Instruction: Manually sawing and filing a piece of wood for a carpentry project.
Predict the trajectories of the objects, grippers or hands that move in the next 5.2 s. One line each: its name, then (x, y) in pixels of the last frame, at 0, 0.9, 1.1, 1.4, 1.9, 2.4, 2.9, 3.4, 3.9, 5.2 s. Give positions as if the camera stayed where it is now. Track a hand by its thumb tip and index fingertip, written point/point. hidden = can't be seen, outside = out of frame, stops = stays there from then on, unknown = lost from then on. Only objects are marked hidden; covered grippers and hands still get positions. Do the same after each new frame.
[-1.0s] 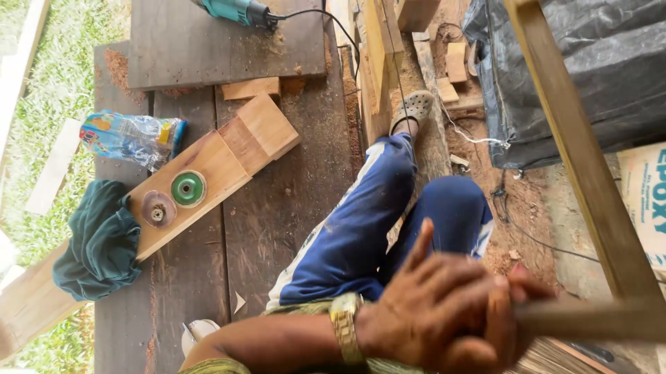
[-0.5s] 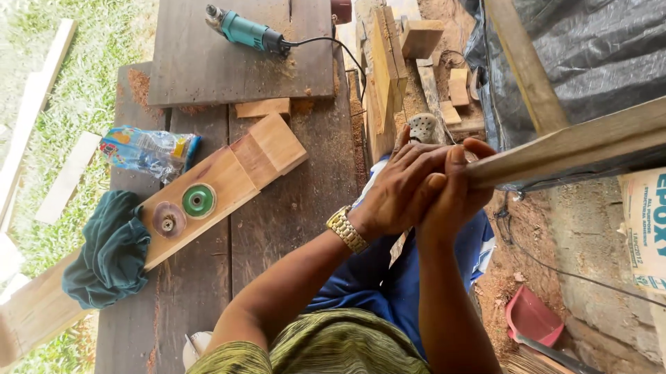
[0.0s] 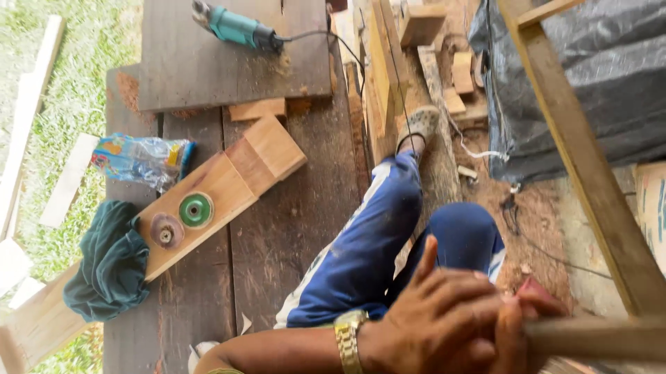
wooden frame saw: (593, 192) (564, 153) (559, 107) (600, 216) (559, 114) (567, 177) (600, 194) (566, 111) (577, 187) (608, 177)
left hand: (486, 336)/(497, 295) (453, 237)/(464, 205) (438, 176)/(446, 146) (480, 349)/(491, 302) (444, 186)/(455, 151) (460, 283)/(471, 248) (480, 323)/(496, 277) (441, 180)/(453, 144) (464, 303)/(478, 269) (479, 308)/(491, 260)
right hand: (504, 309)/(518, 293) (474, 206)/(486, 202) (459, 140)/(472, 137) (511, 305)/(530, 295) (464, 152)/(476, 148) (475, 249)/(487, 242) (517, 293)/(534, 287) (464, 142)/(476, 138) (478, 259)/(494, 252) (490, 289)/(506, 278)

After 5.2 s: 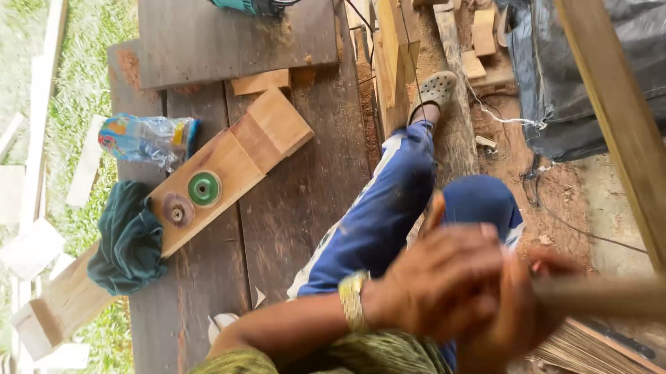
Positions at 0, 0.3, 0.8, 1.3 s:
wooden frame saw: (635, 166) (592, 136) (631, 186) (594, 81)
left hand: (488, 305)/(502, 255) (464, 238)/(478, 205) (494, 340)/(506, 299) (449, 162)/(461, 124)
right hand: (501, 284)/(519, 272) (484, 209)/(501, 206) (529, 308)/(547, 300) (474, 124)/(489, 122)

